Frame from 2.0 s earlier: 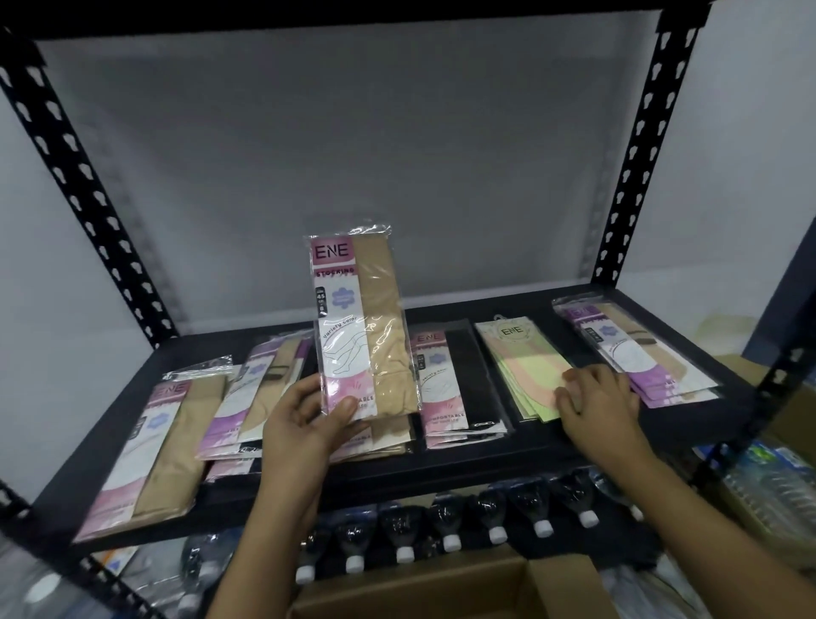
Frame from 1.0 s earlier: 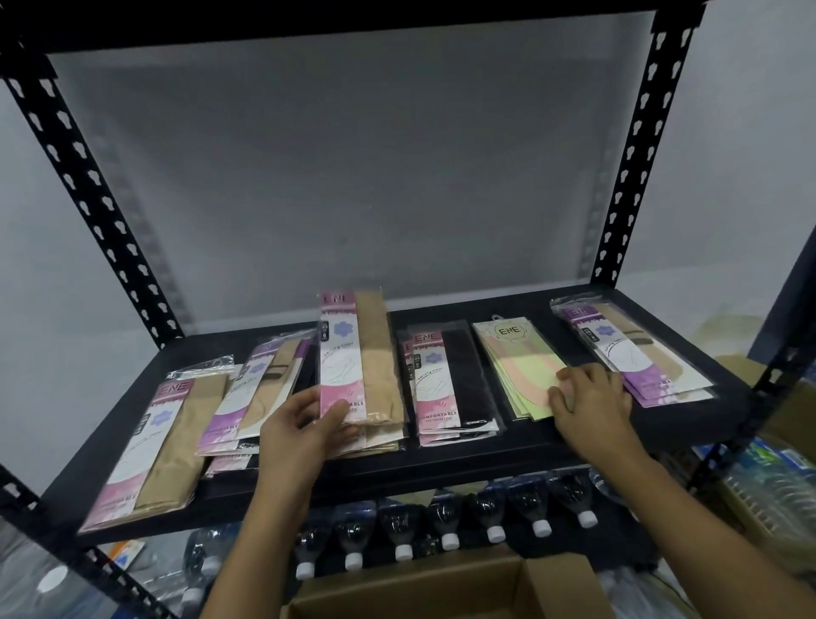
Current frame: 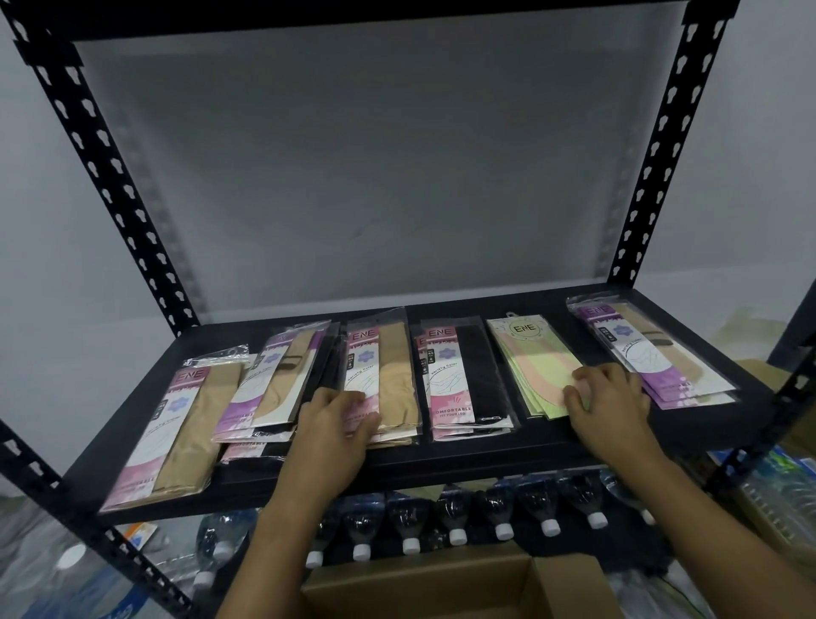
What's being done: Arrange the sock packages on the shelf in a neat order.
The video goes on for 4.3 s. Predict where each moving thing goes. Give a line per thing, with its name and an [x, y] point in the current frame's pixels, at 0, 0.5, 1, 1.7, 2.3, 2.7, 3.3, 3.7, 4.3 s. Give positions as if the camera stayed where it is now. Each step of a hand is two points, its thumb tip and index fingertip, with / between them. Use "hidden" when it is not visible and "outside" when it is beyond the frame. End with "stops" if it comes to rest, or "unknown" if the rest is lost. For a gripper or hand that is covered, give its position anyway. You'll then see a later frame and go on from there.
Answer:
beige socks in pink-label package: [182, 429] [182, 429] [182, 429] [169, 433] [140, 365] [183, 307] [349, 292] [393, 294] [443, 305]
beige socks in purple-label package: [274, 380] [274, 380] [274, 380] [260, 382] [280, 315] [335, 274] [474, 271] [512, 281] [628, 289]
left hand: [375, 411]/[364, 391] [318, 394]/[311, 379] [155, 452]/[136, 437] [132, 479]/[115, 479] [125, 434]/[98, 423] [190, 400]/[158, 379] [351, 377]/[328, 354] [392, 378]/[367, 352] [442, 387]/[418, 362]
right hand: [572, 388]/[577, 376] [539, 359]/[545, 349] [308, 381]/[319, 381] [272, 408]/[287, 398] [311, 370]/[312, 349] [367, 347]/[375, 324] [508, 349]/[518, 327] [551, 351]/[562, 335] [676, 340]/[679, 320]

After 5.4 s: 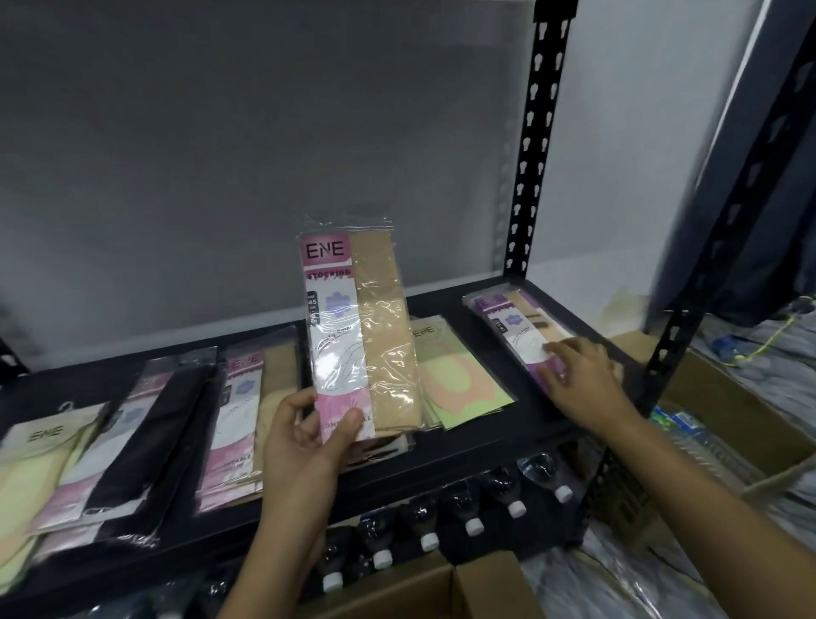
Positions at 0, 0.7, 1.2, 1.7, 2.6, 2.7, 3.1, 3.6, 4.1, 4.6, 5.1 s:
beige socks in pink-label package: [362, 332] [358, 340] [368, 340] [342, 341] [244, 390] [246, 396] [258, 403] stops
peach liner socks on yellow-green card: [38, 485] [38, 485] [38, 485] [38, 485] [38, 485] [38, 485] [38, 485] [38, 485] [38, 485] outside outside
black socks in pink-label package: [130, 440] [130, 440] [130, 440] [130, 440] [130, 440] [130, 440] [130, 440] [130, 440] [130, 440] [83, 452] [61, 427]
left hand: [359, 419]/[334, 396] [351, 426]/[327, 403] [363, 426]/[338, 400] [336, 433]/[312, 406] [217, 461]/[200, 447] [221, 450]/[200, 440] [227, 443]/[197, 439] [54, 474]/[42, 470] outside outside outside
right hand: [544, 366]/[546, 344] [541, 369]/[544, 351] [531, 357]/[534, 338] [462, 362]/[463, 341] [318, 407]/[319, 386] [316, 407]/[317, 386] [323, 408]/[321, 386] [238, 419]/[244, 410] [83, 471]/[125, 476] [70, 500]/[104, 476] [76, 469]/[79, 449]

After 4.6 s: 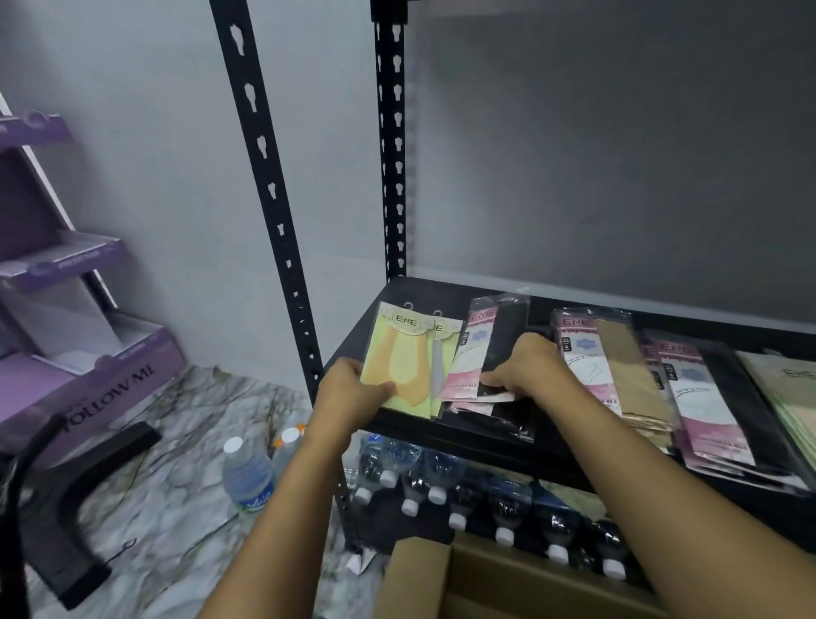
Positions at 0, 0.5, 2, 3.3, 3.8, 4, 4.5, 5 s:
peach liner socks on yellow-green card: [400, 357] [385, 341] [582, 321] [592, 336] [597, 340] [606, 339] [699, 357] outside
black socks in pink-label package: [486, 347] [497, 324] [779, 343] [715, 393] stops
left hand: [391, 382]/[371, 373] [370, 374]/[353, 360] [584, 392]/[562, 362] [601, 397]/[586, 372] [610, 402]/[584, 373] [619, 402]/[595, 374] [725, 430]/[693, 393] outside
right hand: [479, 377]/[508, 371] [512, 358]/[517, 346] [813, 425]/outside [759, 417]/[761, 425] [772, 410]/[780, 401] [781, 407]/[781, 399] outside outside

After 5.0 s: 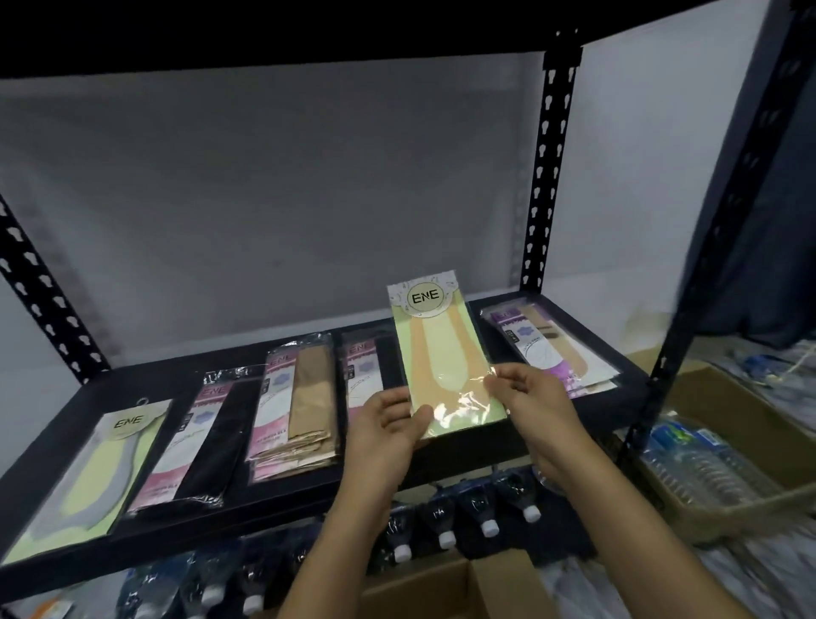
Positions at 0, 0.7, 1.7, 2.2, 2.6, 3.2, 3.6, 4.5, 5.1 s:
peach liner socks on yellow-green card: [444, 355] [468, 370] [479, 368] stops
grey liner socks on yellow-green card: [92, 479] [92, 479] [92, 479] [92, 479] [92, 479] [54, 509] [27, 471] [203, 355] [266, 349]
black socks in pink-label package: [200, 440] [200, 440] [200, 440] [200, 440] [200, 440] [153, 450] [144, 421] [318, 334] [365, 333]
left hand: [429, 410]/[414, 391] [355, 400]/[344, 386] [257, 412]/[246, 400] [79, 490]/[65, 476] [57, 519]/[5, 511] [20, 554]/[3, 550] outside [181, 431]/[163, 411] [245, 412]/[229, 394]
right hand: [484, 379]/[483, 371] [513, 365]/[505, 368] [385, 375]/[389, 370] [217, 428]/[234, 417] [163, 475]/[210, 472] [153, 466]/[176, 463] [177, 441]/[172, 429] [355, 372]/[359, 351] [406, 366]/[408, 347]

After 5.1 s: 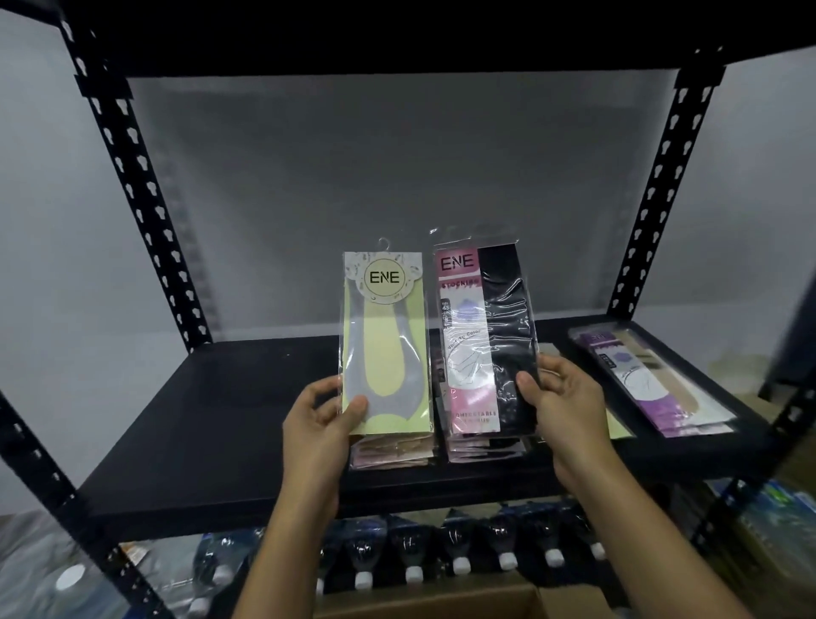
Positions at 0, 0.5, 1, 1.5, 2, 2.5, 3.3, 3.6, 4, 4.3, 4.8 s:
grey liner socks on yellow-green card: [385, 343] [383, 352] [387, 357] [465, 340] [564, 348] [563, 393] [568, 389] stops
black socks in pink-label package: [486, 340] [480, 371] [474, 383] stops
left hand: [364, 401]/[349, 382] [362, 404]/[349, 385] [366, 407]/[355, 389] [445, 400]/[427, 378] [418, 383]/[407, 368] [397, 389]/[388, 377] [369, 407]/[362, 395] [366, 413]/[345, 402] [367, 427]/[370, 411] [365, 431]/[369, 413] [359, 435]/[356, 412]
right hand: [523, 378]/[525, 359] [509, 380]/[511, 371] [509, 376]/[518, 369] [496, 366]/[498, 361] [598, 361]/[596, 362] [598, 393]/[602, 396] [494, 390]/[495, 381] [401, 394]/[408, 399] [392, 415]/[400, 419] [401, 414]/[417, 414] [396, 417]/[410, 421]

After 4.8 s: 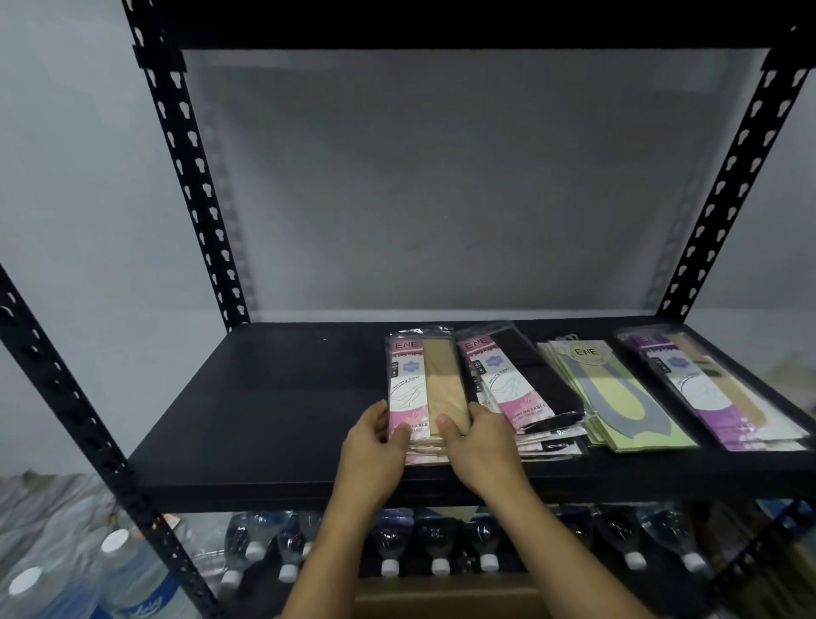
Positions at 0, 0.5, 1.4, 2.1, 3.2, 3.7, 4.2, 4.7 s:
stack of beige sock packages: [426, 391] [425, 391] [297, 380] [298, 381] [316, 383] stops
left hand: [403, 425]/[399, 402] [404, 428]/[406, 401] [265, 413]/[278, 392] [265, 406]/[263, 390] [524, 411]/[512, 393] [515, 415]/[529, 398] [504, 418]/[514, 394] [506, 419]/[519, 396]
right hand: [441, 410]/[454, 414] [443, 413]/[449, 403] [304, 398]/[317, 390] [305, 397]/[317, 395] [563, 403]/[576, 395] [555, 403]/[554, 397] [550, 407]/[549, 406] [555, 407]/[554, 400]

